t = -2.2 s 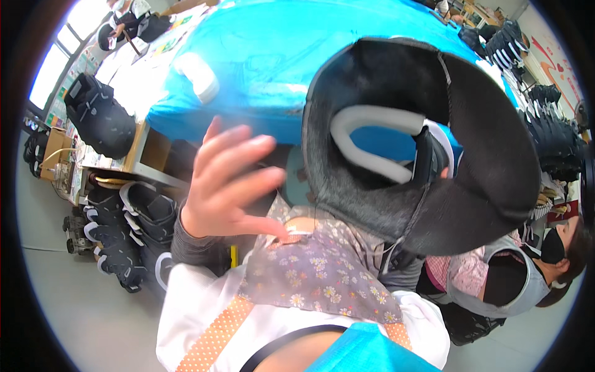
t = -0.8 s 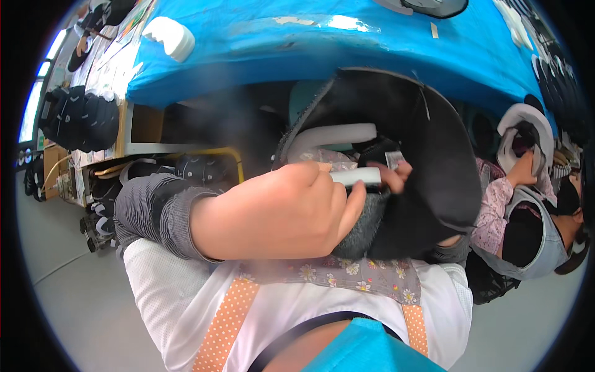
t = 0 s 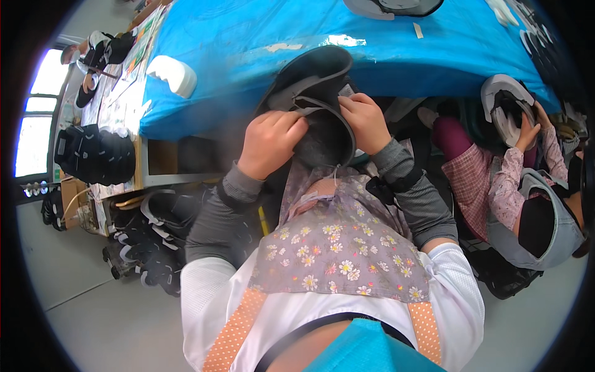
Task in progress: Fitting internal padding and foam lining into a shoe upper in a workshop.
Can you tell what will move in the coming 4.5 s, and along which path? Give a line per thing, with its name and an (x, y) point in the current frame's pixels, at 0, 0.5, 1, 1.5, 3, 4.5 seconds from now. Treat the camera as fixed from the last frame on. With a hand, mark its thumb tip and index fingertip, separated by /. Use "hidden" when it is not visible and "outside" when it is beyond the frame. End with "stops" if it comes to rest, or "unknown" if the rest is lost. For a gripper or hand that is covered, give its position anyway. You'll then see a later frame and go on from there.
black shoe upper: (311, 107) (314, 109) (319, 118) (320, 124) (316, 121) (321, 118)
left hand: (296, 131)/(303, 121) (308, 118)/(308, 104) (319, 97)/(306, 100) (315, 100)/(313, 96) (316, 98)/(316, 97) (320, 95)/(316, 94)
right hand: (343, 118)/(334, 103) (331, 115)/(332, 108) (321, 97)/(324, 100) (319, 100)/(324, 106) (322, 92)/(326, 93) (325, 82)/(329, 92)

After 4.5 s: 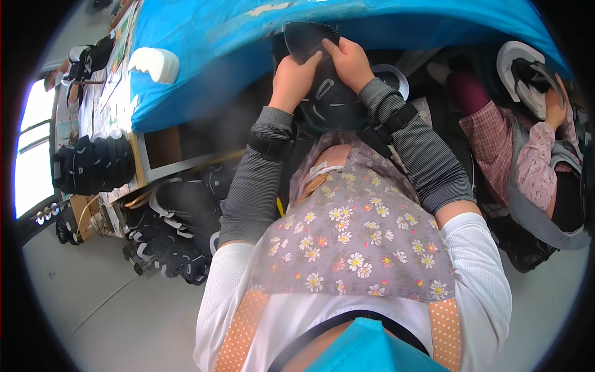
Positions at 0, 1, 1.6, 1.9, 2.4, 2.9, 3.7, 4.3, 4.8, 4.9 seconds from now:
left hand: (319, 54)/(314, 54) (320, 54)/(320, 56) (320, 58)/(322, 55) (314, 60)/(315, 52) (312, 60)/(315, 54) (296, 71)/(311, 67) (267, 111)/(268, 105) (284, 133)/(282, 122) (285, 128)/(283, 123) (275, 125)/(274, 120)
right hand: (323, 39)/(328, 50) (322, 41)/(323, 46) (322, 43)/(324, 48) (315, 45)/(320, 49) (322, 42)/(335, 33) (360, 88)/(351, 82) (347, 93)/(335, 88) (350, 91)/(338, 85) stops

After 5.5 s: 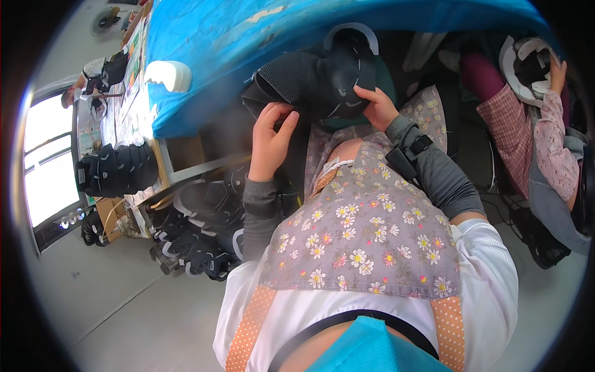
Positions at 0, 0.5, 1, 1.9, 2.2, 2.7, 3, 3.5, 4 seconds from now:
black shoe upper: (318, 79) (322, 78) (319, 76) (335, 76) (334, 76) (334, 80) (336, 80) stops
left hand: (294, 112)/(292, 110) (283, 111)/(271, 96) (296, 98)/(286, 98) (319, 39)/(311, 44) (323, 43)/(314, 41) (316, 45)/(310, 48) (329, 44)/(317, 44) (319, 38)/(309, 45) (324, 36)/(314, 42)
right hand: (358, 82)/(346, 81) (359, 81)/(347, 81) (365, 87)/(349, 82) (347, 81)/(336, 74) (347, 79)/(338, 71) (349, 76)/(334, 74) (352, 80)/(338, 76) (352, 81)/(342, 77) (354, 81)/(343, 76)

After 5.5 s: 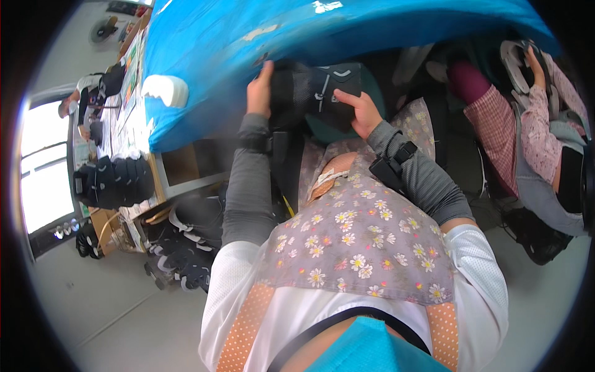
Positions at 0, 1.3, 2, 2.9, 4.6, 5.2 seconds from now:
black shoe upper: (314, 91) (326, 99) (324, 102) (325, 105) (316, 102) (316, 103)
left hand: (261, 59)/(277, 67) (306, 54)/(297, 58) (305, 52)/(293, 65) (299, 61)/(297, 55) (246, 80)/(265, 89) (287, 118)/(276, 106)
right hand: (338, 91)/(331, 86) (339, 92)/(329, 87) (337, 90)/(326, 87) (341, 89)/(329, 85) (346, 102)/(334, 100) (332, 120)/(326, 111)

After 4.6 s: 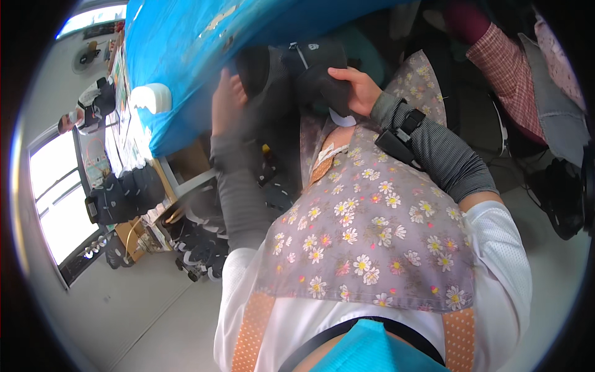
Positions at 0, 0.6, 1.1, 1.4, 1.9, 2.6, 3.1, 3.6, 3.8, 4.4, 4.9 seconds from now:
black shoe upper: (299, 74) (299, 76) (299, 76) (311, 79) (319, 84) (307, 79) (321, 82) (326, 89) (324, 86) (327, 89) (328, 101)
left hand: (223, 69)/(246, 72) (268, 100)/(254, 89) (254, 85)/(250, 81) (270, 41)/(265, 51) (273, 45)/(273, 25) (266, 8)/(265, 23) (279, 41)/(284, 24) (275, 42)/(280, 24) (281, 40)/(280, 32) (280, 40)/(280, 30) (288, 42)/(272, 55)
right hand: (332, 68)/(320, 69) (321, 91)/(314, 82) (321, 85)/(311, 78) (338, 65)/(326, 68) (344, 71)/(328, 75) (333, 53)/(312, 59) (341, 53)/(323, 59) (343, 53)/(319, 61) (341, 53)/(318, 59) (346, 57)/(324, 65) (347, 69)/(327, 77)

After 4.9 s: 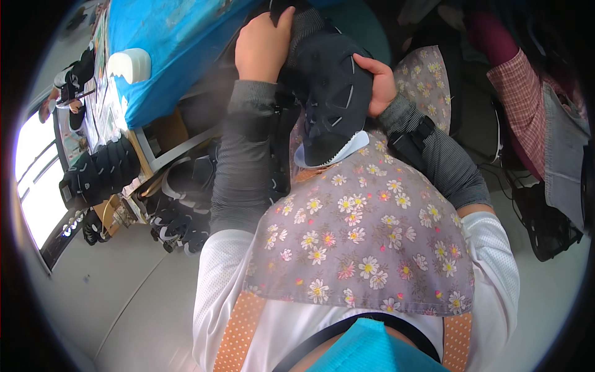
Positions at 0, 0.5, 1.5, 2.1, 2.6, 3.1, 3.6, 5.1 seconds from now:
black shoe upper: (327, 84) (328, 86) (330, 84) (327, 75) (330, 70) (326, 67) stops
left hand: (291, 12)/(270, 24) (290, 15)/(276, 29) (296, 20)/(288, 21) (284, 8)/(274, 20) (289, 19)/(289, 11) (291, 8)/(283, 22) stops

